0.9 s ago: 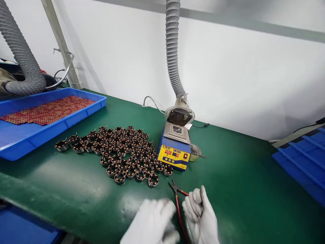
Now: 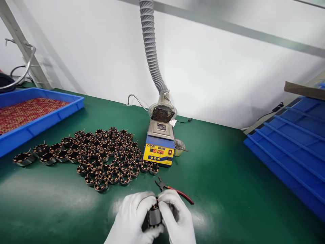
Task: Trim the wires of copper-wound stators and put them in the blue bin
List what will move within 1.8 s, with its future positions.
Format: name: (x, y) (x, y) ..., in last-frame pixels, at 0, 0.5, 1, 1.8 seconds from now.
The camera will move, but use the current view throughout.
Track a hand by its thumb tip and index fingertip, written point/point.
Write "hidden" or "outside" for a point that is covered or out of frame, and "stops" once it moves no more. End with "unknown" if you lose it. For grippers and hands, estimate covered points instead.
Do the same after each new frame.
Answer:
copper-wound stator: (154, 213) (153, 222) (153, 229) (157, 210)
left hand: (150, 216)/(155, 201) (148, 224)/(151, 208) outside/(157, 222) (146, 204)/(151, 194)
right hand: (158, 199)/(157, 206) (157, 209)/(160, 209) (196, 188)/(190, 194) (163, 217)/(153, 193)

